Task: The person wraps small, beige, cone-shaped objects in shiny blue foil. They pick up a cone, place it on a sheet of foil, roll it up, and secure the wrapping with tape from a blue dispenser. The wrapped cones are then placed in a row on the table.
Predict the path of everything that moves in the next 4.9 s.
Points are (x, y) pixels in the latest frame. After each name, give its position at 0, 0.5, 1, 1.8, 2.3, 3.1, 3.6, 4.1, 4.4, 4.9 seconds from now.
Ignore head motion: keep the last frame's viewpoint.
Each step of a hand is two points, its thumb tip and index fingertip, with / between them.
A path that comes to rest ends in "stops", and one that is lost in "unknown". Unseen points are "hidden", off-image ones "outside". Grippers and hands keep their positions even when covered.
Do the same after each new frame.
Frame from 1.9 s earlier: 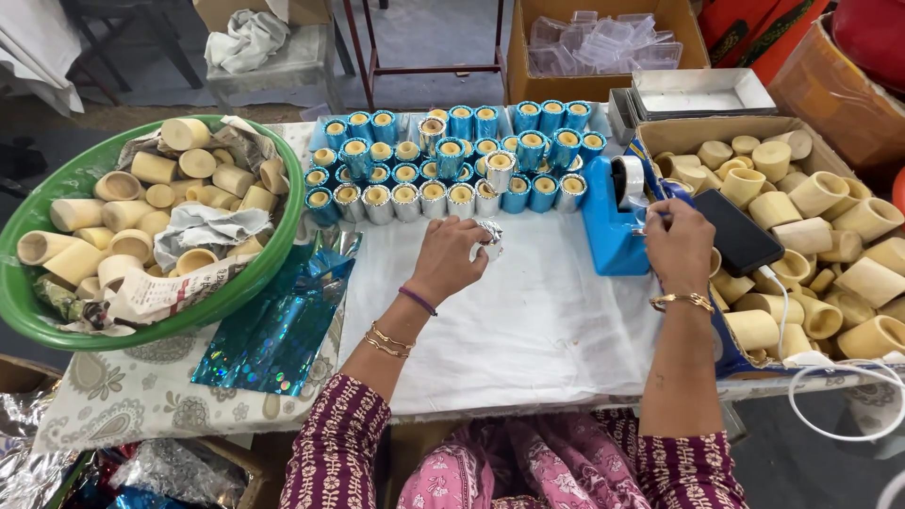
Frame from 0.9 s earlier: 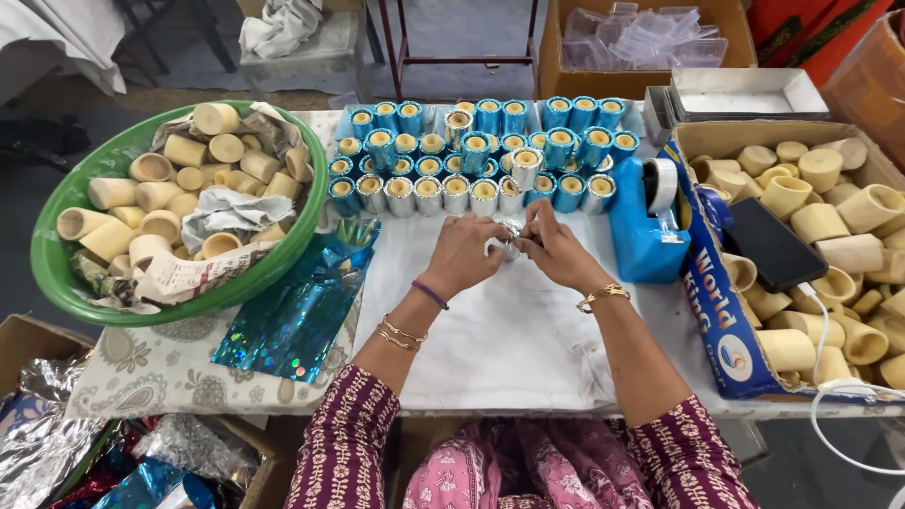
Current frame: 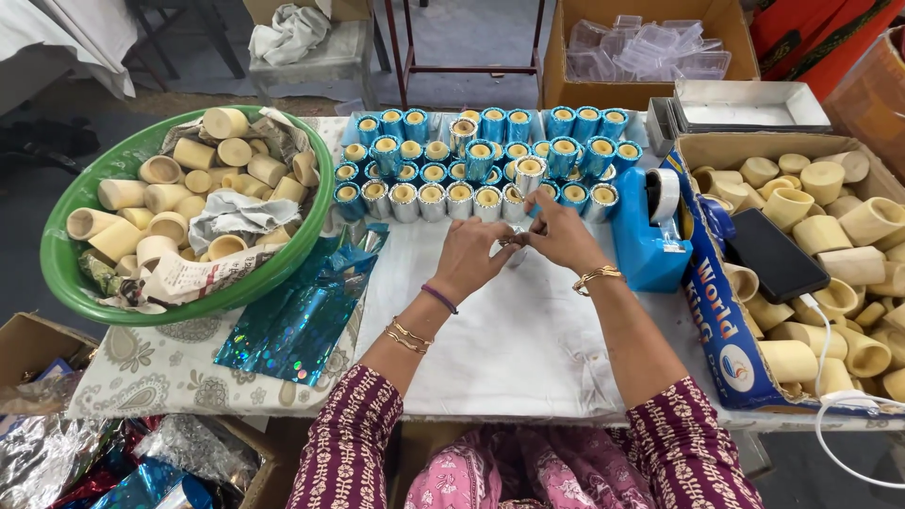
left hand: (517, 246)/(513, 238) (509, 244)/(510, 241) (512, 241)/(512, 235) (505, 254)/(515, 221) (502, 252)/(506, 211) (500, 253)/(501, 212) (497, 246)/(509, 217) (487, 275)/(498, 223) (496, 277)/(492, 219) (522, 265)/(527, 235)
right hand: (526, 236)/(528, 210) (527, 245)/(536, 243) (680, 221)/(683, 222) (681, 230)/(684, 228) (680, 278)/(707, 242) (520, 228)/(523, 205) (519, 238)/(534, 207) (531, 228)/(536, 237) (507, 238)/(533, 232) (496, 311)/(497, 301)

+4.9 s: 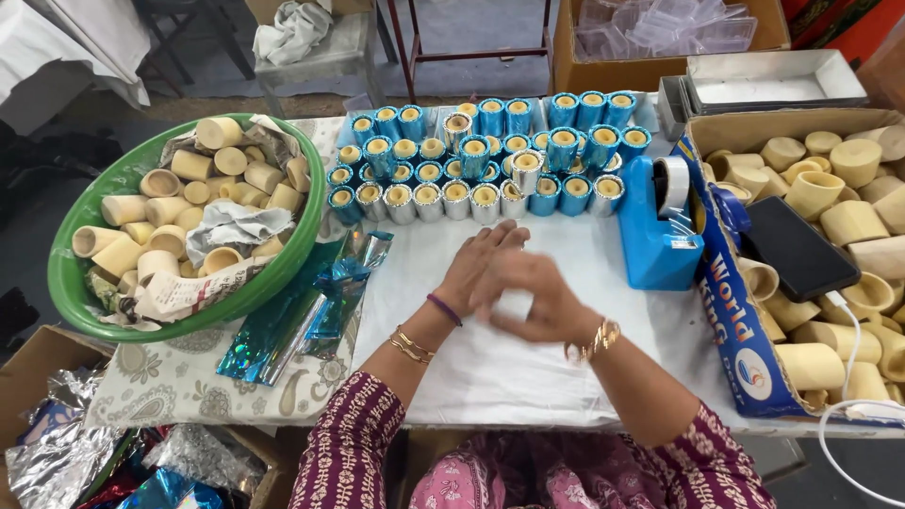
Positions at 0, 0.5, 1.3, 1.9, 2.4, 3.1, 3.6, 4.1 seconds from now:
left hand: (521, 265)/(524, 234) (498, 242)/(474, 215) (483, 248)/(494, 225) (479, 233)/(491, 223) (490, 230)/(504, 228) (489, 226)/(510, 231) (497, 240)/(517, 226) (497, 237)/(520, 226)
right hand: (482, 318)/(483, 308) outside (518, 278)/(505, 244) (498, 256)/(486, 240) (771, 508)/(734, 483) (880, 296)/(891, 286) unknown

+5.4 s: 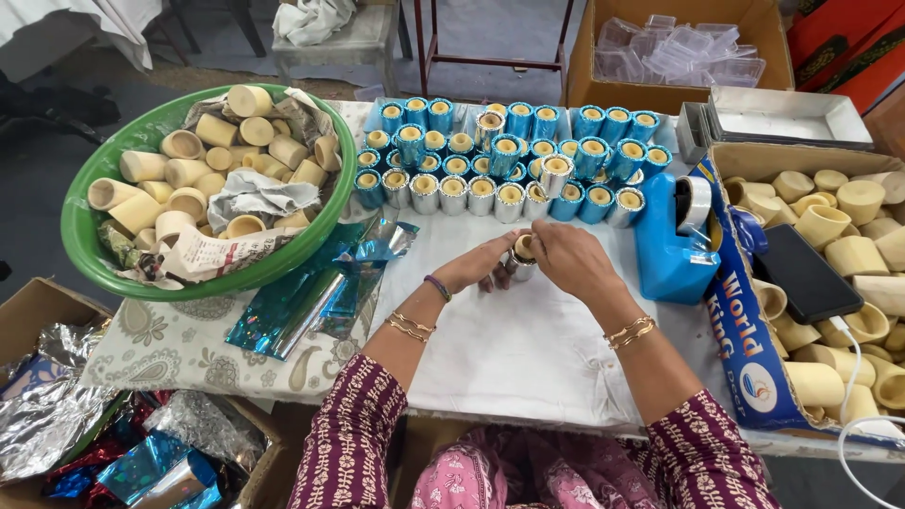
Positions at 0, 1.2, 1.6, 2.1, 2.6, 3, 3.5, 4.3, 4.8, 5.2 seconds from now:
silver foil-wrapped wooden cup: (520, 259) (518, 260) (520, 260) (524, 258) (522, 256) (508, 242) (462, 150) stops
small beige wooden ring: (525, 247) (523, 254) (522, 253) (520, 253) (520, 250) (505, 238) (457, 143) stops
pale grey wiping cloth: (259, 195) (259, 195) (259, 195) (259, 195) (259, 195) (259, 195) (259, 195) (259, 195) (259, 195) (291, 190)
left hand: (515, 231)/(529, 234) (522, 240)/(533, 241) (522, 240)/(528, 248) (521, 239)/(529, 248) (526, 248)/(524, 237) (514, 259)/(505, 227) (468, 163)/(448, 135) (326, 129)/(311, 103) (268, 215)/(227, 196) (269, 180)/(242, 176)
right hand: (533, 236)/(541, 237) (529, 240)/(527, 235) (534, 247)/(531, 239) (540, 245)/(528, 231) (537, 253)/(526, 239) (533, 244)/(526, 237) (528, 249)/(522, 241) (527, 258)/(521, 247) (530, 252)/(526, 243) (528, 249)/(523, 241)

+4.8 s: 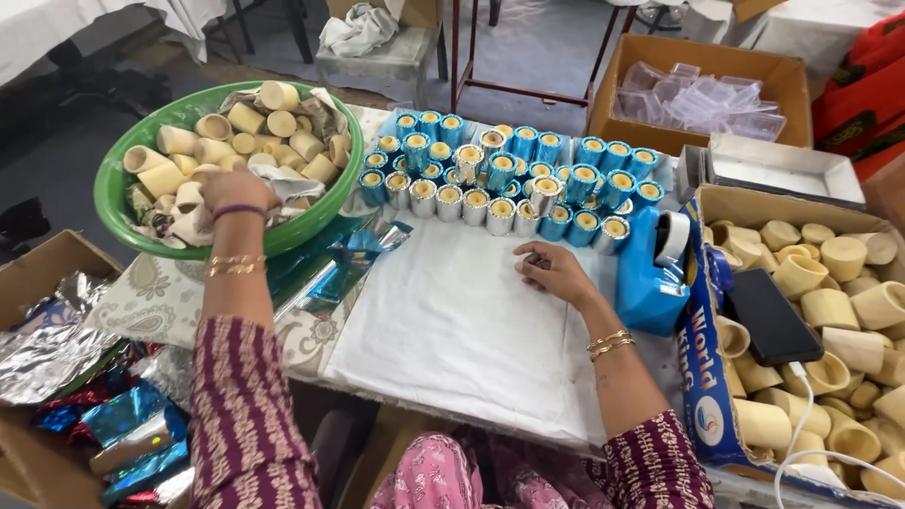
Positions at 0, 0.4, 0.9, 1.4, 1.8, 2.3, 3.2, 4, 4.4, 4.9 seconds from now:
pale grey wiping cloth: (287, 181) (293, 174) (388, 126) (500, 233) (526, 234) (531, 234) (527, 229) (560, 204) (544, 234) (565, 242)
beige wooden cup: hidden hidden (408, 171) (451, 203) (482, 227) (518, 253) (518, 252) (554, 246) (538, 258) (529, 251)
left hand: (279, 200)/(244, 179) (283, 168)/(259, 161) (416, 169)/(413, 159) (507, 226)/(522, 226) (521, 236)/(521, 223) (512, 233)/(519, 233) (539, 261)/(535, 238) (537, 249)/(539, 222) (545, 257)/(544, 241) (512, 231)/(531, 249)
right hand: (517, 266)/(515, 258) (515, 263)/(513, 256) (514, 241)/(504, 222) (517, 248)/(515, 244) (536, 235)/(531, 233) (530, 244)/(524, 247) (535, 238)/(518, 252) (560, 231)/(555, 227) (561, 241)/(553, 245) (538, 249)/(541, 250)

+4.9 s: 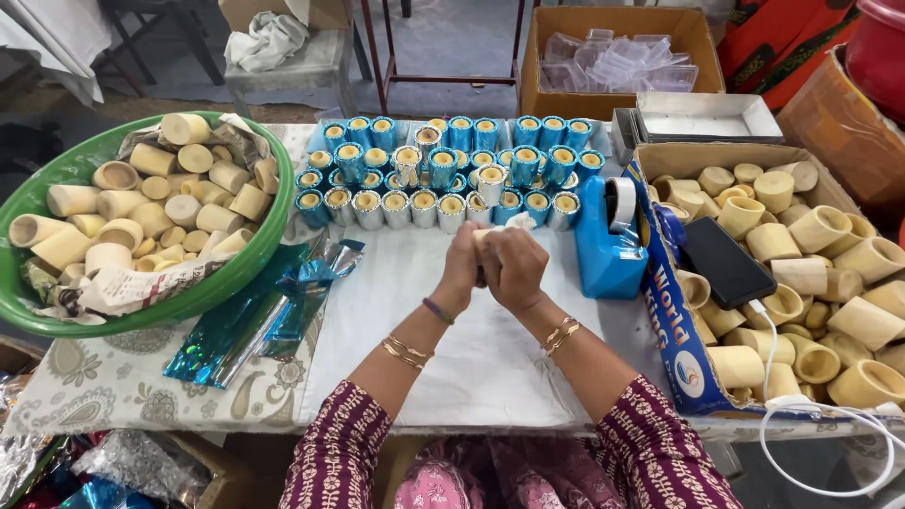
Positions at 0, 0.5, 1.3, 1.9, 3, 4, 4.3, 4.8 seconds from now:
pale grey wiping cloth: (518, 223) (474, 273) (478, 216) (481, 196) (501, 232) (487, 221) (478, 232) (517, 219)
beige wooden cup: (485, 238) (471, 241) (485, 243) (500, 222) (510, 256) (487, 256) (494, 251) (508, 242)
left hand: (465, 221)/(487, 235) (464, 216)/(475, 232) (486, 232)/(484, 223) (507, 252)/(495, 241) (510, 272)/(509, 261) (469, 228)/(477, 225) (469, 234)/(479, 226) (516, 258)/(516, 240)
right hand: (493, 234)/(496, 234) (492, 225)/(489, 221) (498, 233)/(489, 217) (517, 213)/(491, 216) (514, 214)/(506, 233) (482, 227)/(468, 220) (480, 232)/(478, 219) (527, 209)/(521, 212)

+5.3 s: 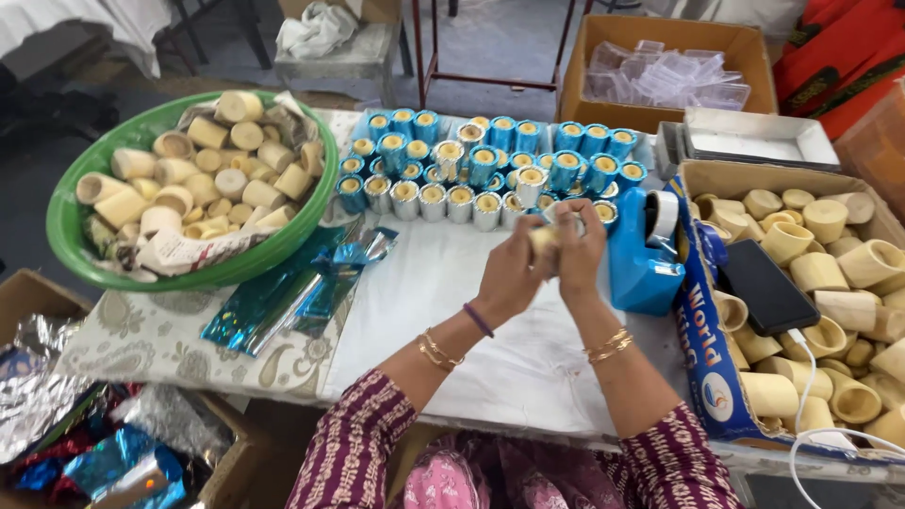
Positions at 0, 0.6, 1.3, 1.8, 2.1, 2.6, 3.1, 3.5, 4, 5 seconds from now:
pale grey wiping cloth: (568, 222) (603, 223) (614, 228) (592, 204) (520, 235) (260, 165) (270, 180) stops
beige wooden cup: (544, 243) (529, 232) (558, 246) (541, 269) (530, 258) (510, 239) (529, 235) (560, 243) (594, 218) (519, 283)
blue and silver foil sheet: (346, 269) (346, 269) (346, 269) (346, 269) (346, 269) (346, 269) (418, 230) (493, 254) (511, 297) (511, 273)
left hand: (535, 232)/(546, 231) (504, 207)/(527, 226) (565, 253)/(541, 229) (515, 293)/(511, 268) (534, 277)/(522, 210) (338, 191)/(302, 145) (412, 210)/(406, 195) (488, 222)/(484, 212) (498, 327)/(499, 314) (507, 300)/(516, 266)
right hand: (551, 215)/(553, 218) (587, 223)/(608, 211) (656, 211)/(623, 212) (597, 207)/(612, 211) (531, 230)/(543, 234) (498, 268)/(499, 232) (527, 238)/(532, 206) (554, 237)/(543, 204) (608, 194)/(600, 188) (565, 249)/(563, 230)

